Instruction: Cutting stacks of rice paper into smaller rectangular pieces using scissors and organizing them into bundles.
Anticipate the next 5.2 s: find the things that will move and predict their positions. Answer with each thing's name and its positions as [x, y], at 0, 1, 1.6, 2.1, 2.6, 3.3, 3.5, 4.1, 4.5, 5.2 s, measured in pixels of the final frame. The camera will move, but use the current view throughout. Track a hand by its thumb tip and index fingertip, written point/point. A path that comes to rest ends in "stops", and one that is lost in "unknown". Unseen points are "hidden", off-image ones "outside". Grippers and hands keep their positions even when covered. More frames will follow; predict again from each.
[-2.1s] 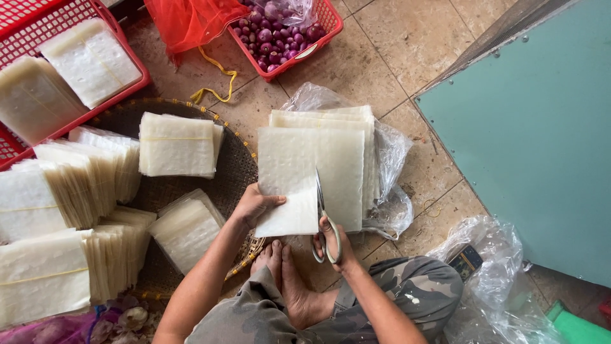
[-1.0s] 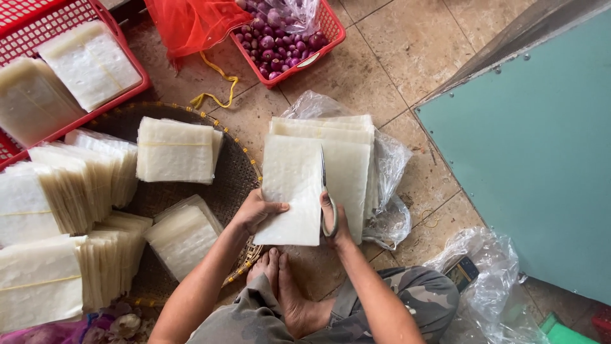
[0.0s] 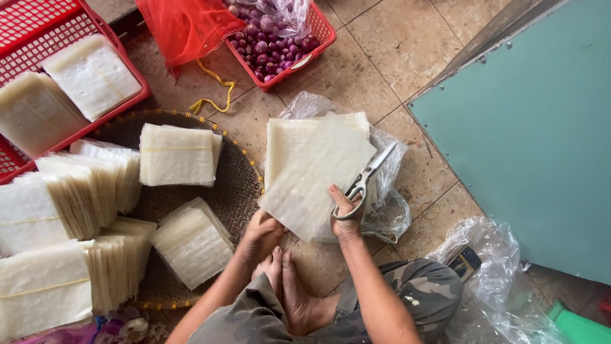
metal scissors: [363, 181] [330, 241] [325, 237] [322, 232] [318, 216] [315, 215] [322, 218] [348, 183] [344, 186] [382, 195]
thin bunch of rice paper sheets: [316, 179] [307, 182] [307, 183] [299, 195] [286, 199] [277, 205] [271, 200] [322, 190] [322, 189] [191, 240]
left hand: [277, 226]/[284, 202] [272, 199]/[271, 189] [275, 201]/[273, 190] [277, 204]/[272, 199] [274, 205]/[269, 200] [267, 211]/[262, 205] [263, 207]/[257, 202] [321, 198]/[304, 186] [321, 195]/[300, 175] [190, 254]/[161, 244]
right hand: [331, 189]/[342, 182] [329, 251]/[318, 249] [323, 249]/[321, 256] [315, 233]/[318, 251] [314, 216]/[313, 238] [315, 211]/[313, 237] [319, 218]/[318, 236] [343, 200]/[354, 195] [343, 203]/[351, 197] [364, 204]/[377, 201]

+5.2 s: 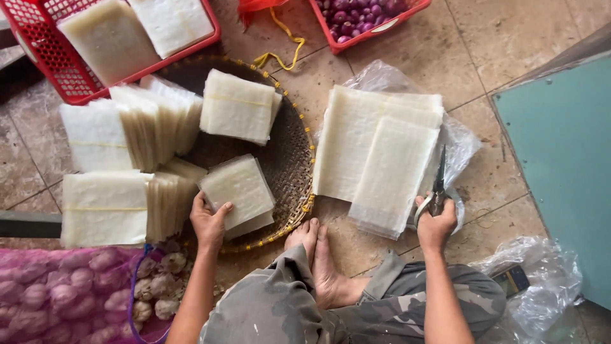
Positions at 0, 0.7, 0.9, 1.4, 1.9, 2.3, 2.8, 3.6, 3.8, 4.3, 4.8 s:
metal scissors: [437, 190] [429, 190] [429, 192] [442, 199] [429, 194] [473, 192] [454, 211] [377, 216] [375, 216] [371, 211] [371, 198]
thin bunch of rice paper sheets: [393, 176] [393, 176] [396, 179] [400, 174] [380, 183] [392, 184] [371, 149] [372, 160] [370, 160] [361, 170] [353, 175]
left hand: [234, 204]/[209, 188] [340, 214]/[336, 192] [365, 214]/[357, 191] [361, 199]/[354, 174] [347, 173]/[350, 168] [350, 175]/[352, 170] [335, 161]/[332, 155] [335, 169]/[330, 163] [335, 170]/[329, 162] [333, 178]/[325, 171] [332, 183]/[325, 175]
right hand: [414, 195]/[429, 195] [410, 197]/[424, 204] [409, 201]/[422, 208] [426, 203]/[441, 209] [418, 189]/[434, 183] [434, 186]/[448, 186] [453, 216]/[430, 221] [368, 218]/[364, 225] [363, 215]/[364, 233] [361, 209]/[360, 229] [370, 196]/[359, 219]

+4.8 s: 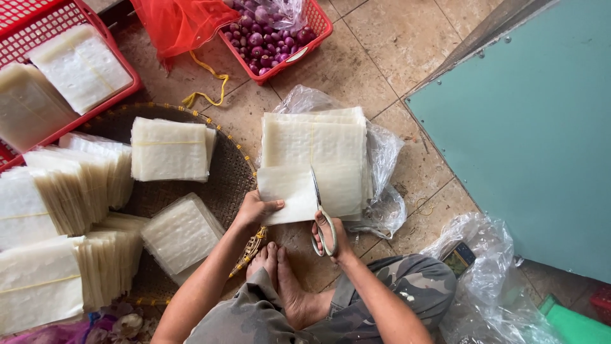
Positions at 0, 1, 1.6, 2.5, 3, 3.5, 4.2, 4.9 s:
metal scissors: [320, 211] [385, 196] [363, 194] [377, 212] stops
thin bunch of rice paper sheets: [298, 193] [331, 196] [339, 197] [168, 246] [190, 238] [180, 241] [176, 242] hidden
thick stack of small rice paper rectangles: [184, 240] [184, 240] [184, 240] [184, 240] [184, 240] [184, 240] [172, 244] [174, 241]
left hand: [283, 205]/[275, 199] [331, 208]/[321, 202] [337, 202]/[322, 188] [162, 269]/[147, 261] [188, 248]/[162, 250] [181, 251]/[156, 247] [178, 251]/[159, 251] [178, 240]/[169, 243]
right hand: [320, 209]/[315, 233] [359, 202]/[372, 203] [358, 207]/[365, 209] [424, 206]/[430, 209] [453, 208]/[456, 209] [434, 210]/[433, 209] [247, 209]/[248, 200] [196, 243]/[217, 223]

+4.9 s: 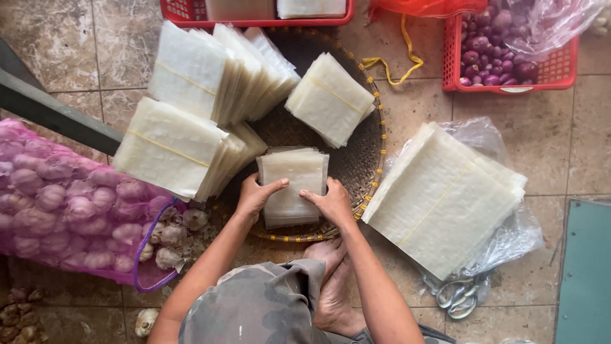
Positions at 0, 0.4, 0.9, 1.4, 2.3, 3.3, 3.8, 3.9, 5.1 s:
thick stack of small rice paper rectangles: [292, 186] [295, 188] [298, 187] [300, 188] [316, 207] [365, 203] [357, 231] [357, 235] [362, 258]
left hand: [291, 185]/[276, 178] [293, 186]/[278, 180] [300, 187]/[276, 173] [301, 190]/[286, 175] [311, 210]/[306, 193] [328, 194]/[342, 187] [307, 196]/[324, 189] [299, 197]/[316, 191] [344, 217]/[375, 210]
right hand: [300, 196]/[320, 190] [302, 198]/[318, 190] [304, 198]/[319, 190] [306, 198]/[320, 189] [314, 222]/[342, 202] [490, 168]/[410, 106] [468, 191]/[361, 143] [466, 198]/[359, 141] [366, 204]/[358, 181]

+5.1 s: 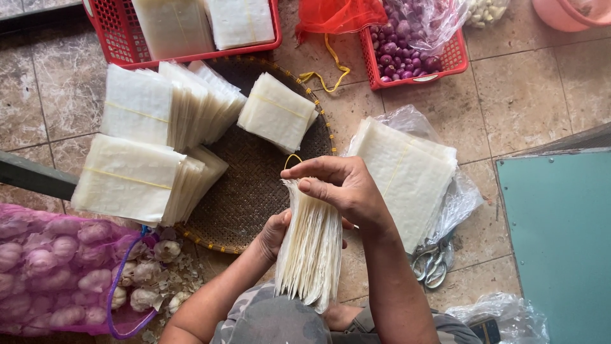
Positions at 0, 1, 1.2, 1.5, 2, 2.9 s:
thick stack of small rice paper rectangles: [310, 241] [311, 244] [311, 244] [316, 241] [318, 216] [320, 227]
left hand: [295, 213]/[324, 202] [295, 217]/[314, 211] [296, 218]/[314, 212] [302, 214]/[319, 205] [304, 210]/[303, 185] [308, 214]/[308, 198]
right hand: [301, 190]/[292, 172] [304, 187]/[291, 176] [305, 186]/[291, 177] [314, 193]/[299, 179] [351, 166]/[350, 160] [351, 195]/[339, 189]

